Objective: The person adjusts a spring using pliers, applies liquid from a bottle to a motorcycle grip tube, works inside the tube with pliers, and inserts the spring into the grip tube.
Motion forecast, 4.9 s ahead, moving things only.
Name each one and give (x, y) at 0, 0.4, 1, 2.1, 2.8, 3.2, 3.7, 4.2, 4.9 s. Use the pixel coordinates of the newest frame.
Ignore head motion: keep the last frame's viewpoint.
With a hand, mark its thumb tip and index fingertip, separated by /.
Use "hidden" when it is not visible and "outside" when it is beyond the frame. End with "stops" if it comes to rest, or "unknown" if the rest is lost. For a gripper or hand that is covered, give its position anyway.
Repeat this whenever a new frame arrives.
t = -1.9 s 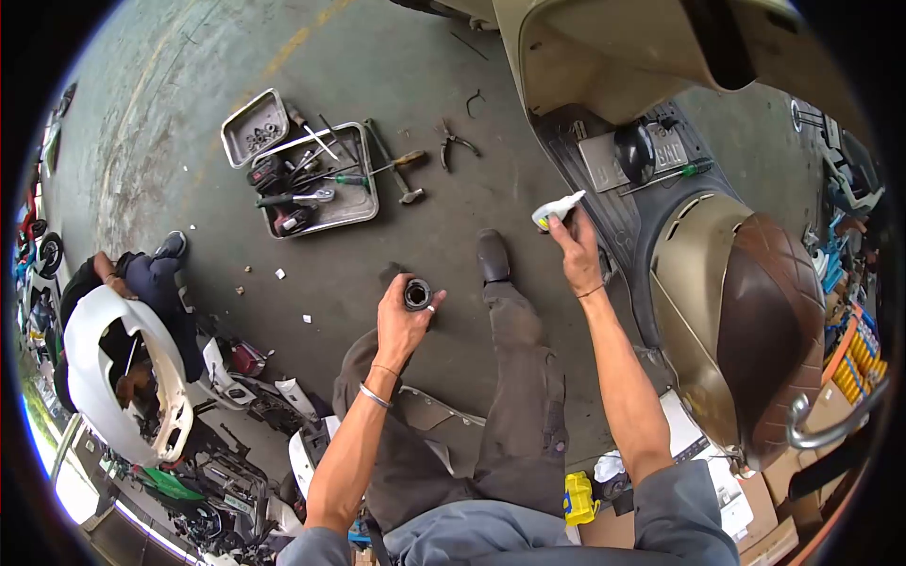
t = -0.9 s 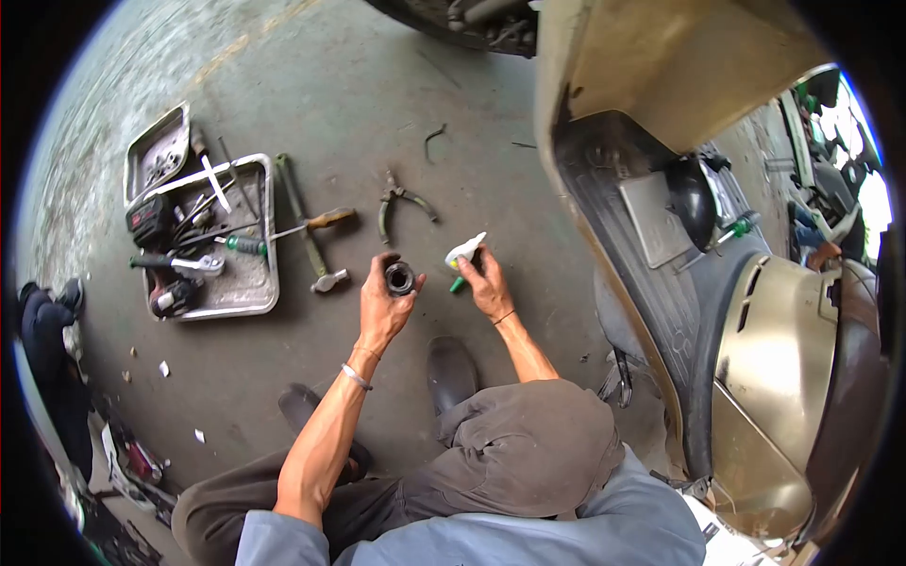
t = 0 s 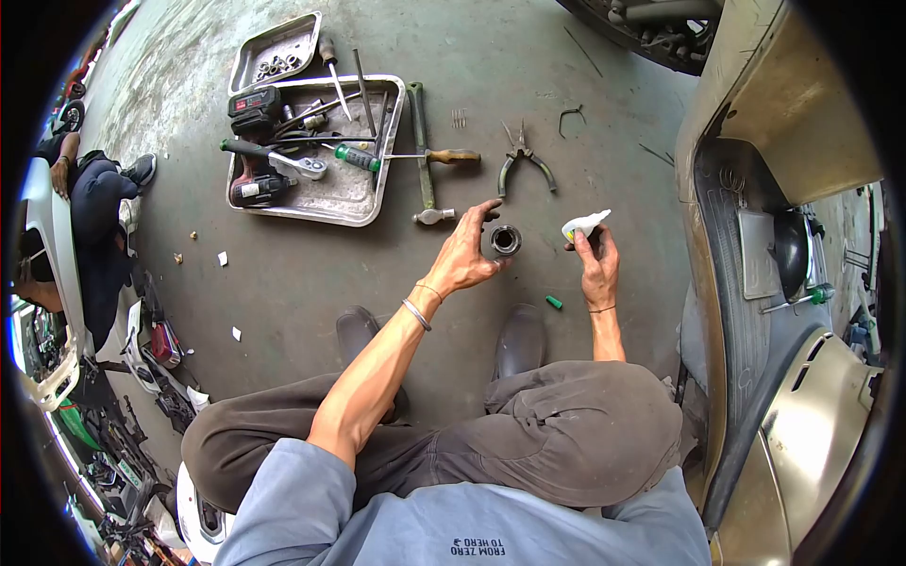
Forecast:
needle-nose pliers: (522, 156) (522, 156) (522, 156) (440, 213) (415, 275) (419, 279) (418, 282) (417, 269) (387, 238)
thin wire coil spring: (460, 119) (460, 119) (466, 110) (314, 237) (326, 261) (331, 260) (331, 263) (324, 251) (306, 238)
left hand: (505, 260)/(497, 202) (429, 132)/(445, 109) (462, 121)/(457, 105) (330, 264)/(317, 216) (340, 283)/(333, 237) (345, 285)/(339, 238) (347, 288)/(341, 242) (339, 250)/(336, 223) (338, 246)/(313, 207)
right hand: (579, 232)/(580, 225) (574, 228)/(586, 222) (598, 192)/(601, 179) (435, 254)/(432, 217) (427, 301)/(413, 264) (431, 304)/(417, 267) (429, 304)/(418, 271) (431, 291)/(423, 256) (405, 263)/(386, 215)

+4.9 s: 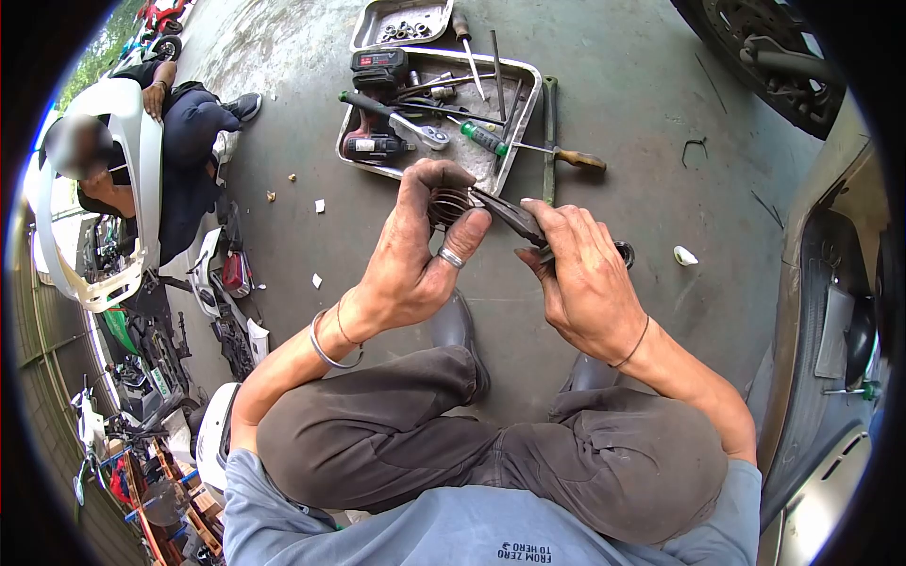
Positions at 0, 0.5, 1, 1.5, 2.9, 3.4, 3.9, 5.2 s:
needle-nose pliers: (527, 228) (524, 217) (521, 190) (517, 186) (512, 245) (547, 210) (557, 215) (516, 245)
thin wire coil spring: (449, 207) (447, 198) (468, 174) (468, 163) (446, 183) (425, 155) (450, 174) (453, 185)
left hand: (482, 223)/(462, 177) (391, 143)/(452, 171) (418, 104)/(454, 155) (424, 95)/(460, 145) (389, 117)/(433, 167) (379, 86)/(429, 135) (421, 98)/(468, 146) (413, 116)/(436, 162)
right hand: (538, 257)/(534, 204) (541, 246)/(539, 209) (533, 216)/(538, 173) (531, 216)/(534, 173) (486, 303)/(493, 292) (526, 244)/(509, 222) (537, 236)/(537, 214) (494, 284)/(503, 251)

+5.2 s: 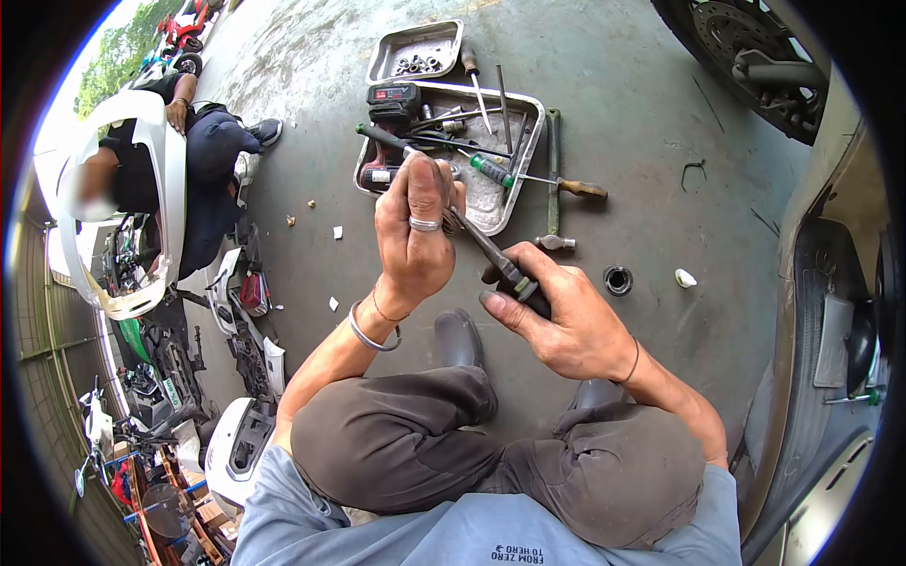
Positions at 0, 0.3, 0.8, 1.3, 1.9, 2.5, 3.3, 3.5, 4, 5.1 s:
black motorcycle grip tube: (617, 280) (617, 280) (617, 280) (617, 280) (617, 280) (617, 280) (617, 280) (617, 280) (624, 274) (565, 285)
needle-nose pliers: (507, 270) (505, 281) (502, 308) (526, 252) (521, 258) (519, 262) (577, 314) (585, 320) stops
thin wire coil spring: (452, 219) (445, 227) (442, 253) (424, 216) (452, 203) (457, 214) (502, 274) (522, 301) (573, 330) hidden
left hand: (417, 162)/(438, 199) (409, 189)/(431, 216) (408, 235)/(424, 233) (384, 151)/(423, 192) (417, 135)/(466, 173) (447, 154)/(468, 185) (526, 276)/(506, 269) (539, 308)/(522, 291) (595, 310)/(600, 233) (566, 233)/(592, 216)
right hand: (489, 305)/(498, 277) (478, 323)/(490, 291) (488, 364)/(477, 343) (513, 286)/(508, 251) (505, 277)/(501, 249) (501, 284)/(503, 260) (569, 330)/(580, 312) (607, 309)/(626, 298) (609, 288)/(623, 271) (598, 262)/(613, 229)

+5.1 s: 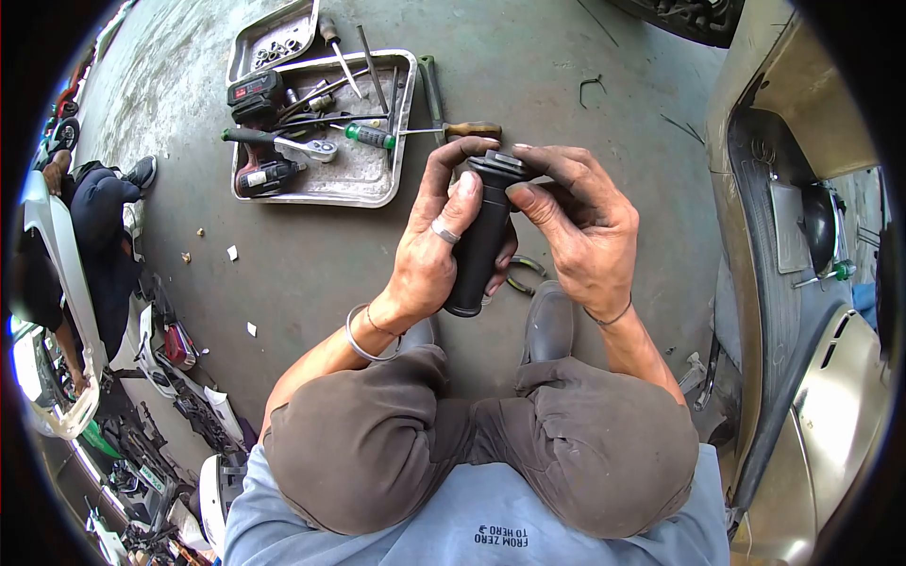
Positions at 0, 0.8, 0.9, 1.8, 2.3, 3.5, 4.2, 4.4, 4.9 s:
black motorcycle grip tube: (478, 233) (470, 238) (474, 251) (456, 323) (459, 334) (456, 279) (464, 207) (465, 210) (473, 225)
left hand: (464, 171)/(491, 144) (469, 283)/(479, 181) (468, 287)/(493, 212) (455, 376)/(480, 273) (456, 365)/(485, 276) (440, 214)/(478, 201) (450, 217)/(419, 183) (477, 226)/(432, 151) (501, 290)/(443, 173)
right hand: (512, 195)/(521, 152) (502, 276)/(501, 194) (510, 280)/(494, 198) (486, 318)/(453, 321) (481, 334)/(459, 334) (488, 237)/(488, 207) (503, 215)/(484, 198) (507, 226)/(474, 207) (496, 248)/(461, 230)

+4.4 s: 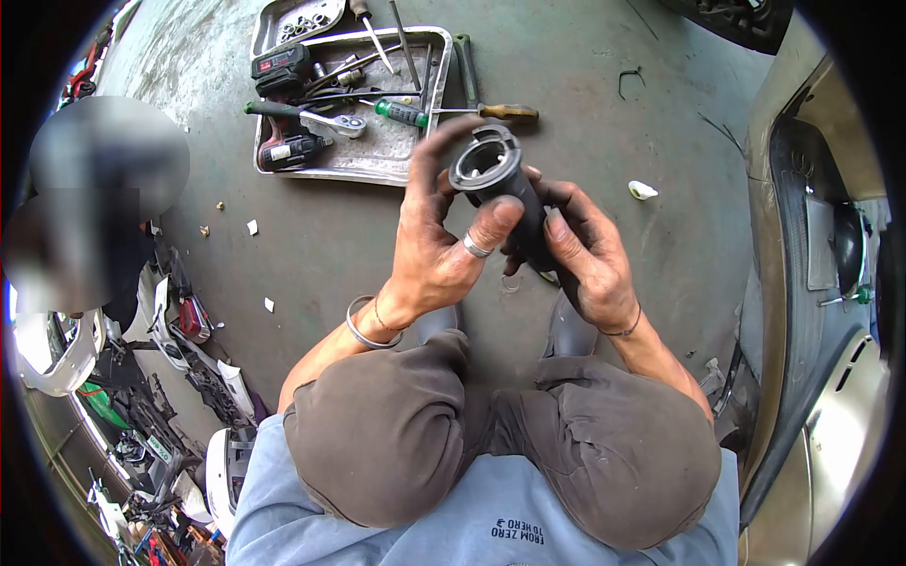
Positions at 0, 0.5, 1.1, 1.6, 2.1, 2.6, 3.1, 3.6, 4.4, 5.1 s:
black motorcycle grip tube: (510, 195) (517, 212) (514, 251) (512, 259) (487, 252) (383, 295) (386, 288) (381, 295) (374, 304) (372, 308)
needle-nose pliers: (546, 275) (546, 275) (546, 275) (546, 275) (546, 275) (527, 246) (462, 292) (427, 303) (417, 310) (415, 316)
left hand: (524, 214)/(477, 129) (544, 284)/(489, 154) (541, 292)/(542, 203) (532, 296)/(513, 205) (508, 299)/(475, 198) (428, 303)/(404, 289) (428, 311)/(402, 276) (420, 321)/(398, 277) (414, 327)/(392, 287) (414, 330)/(388, 290)
right hand: (553, 215)/(517, 192) (540, 238)/(501, 216) (566, 237)/(541, 192) (564, 239)/(535, 202) (566, 191)/(555, 171) (542, 265)/(546, 236) (481, 300)/(463, 274) (445, 307)/(435, 290) (437, 317)/(428, 303) (436, 327)/(426, 310)

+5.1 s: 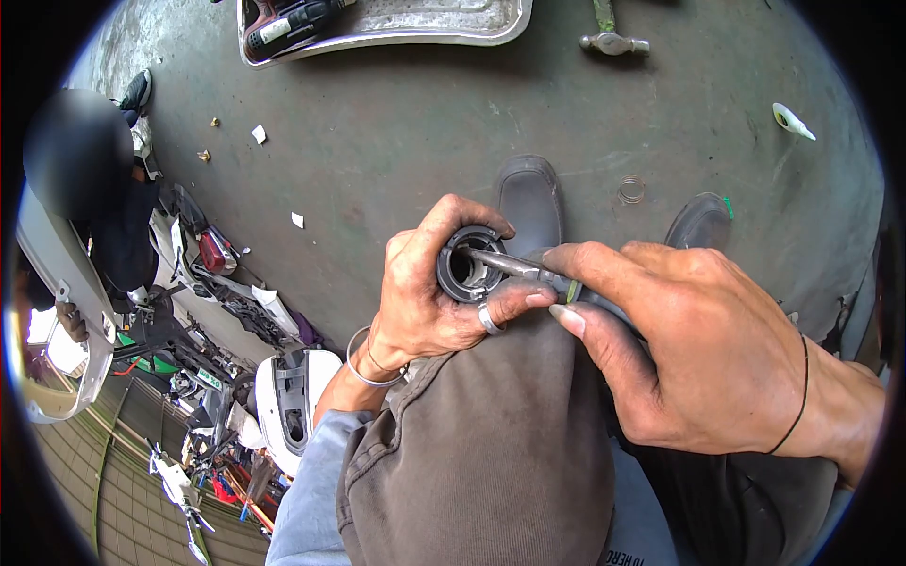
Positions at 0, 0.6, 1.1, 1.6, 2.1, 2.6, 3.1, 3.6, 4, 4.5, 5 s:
black motorcycle grip tube: (473, 263) (475, 261) (473, 264) (475, 266) (473, 265) (485, 269) (509, 286) (520, 285) (504, 286) (504, 289) (502, 296)
needle-nose pliers: (555, 282) (554, 278) (538, 268) (533, 271) (536, 268) (564, 271) (582, 272) (565, 261) (528, 278) hidden hidden
left hand: (549, 302)/(501, 229) (551, 299)/(498, 224) (551, 305)/(503, 237) (552, 309)/(502, 237) (552, 304)/(504, 238) (554, 314)/(521, 258) (554, 351)/(539, 293) (539, 337)/(537, 261) (544, 337)/(538, 266) (527, 334)/(542, 260) (530, 341)/(542, 266)
right hand: (613, 327)/(588, 284) (606, 320)/(588, 286) (611, 325)/(589, 275) (606, 331)/(583, 276) (613, 321)/(586, 265) (612, 320)/(576, 264) (632, 304)/(592, 258) (615, 254)/(606, 232) (603, 291)/(599, 257) (574, 307)/(603, 281) (572, 306)/(595, 287)

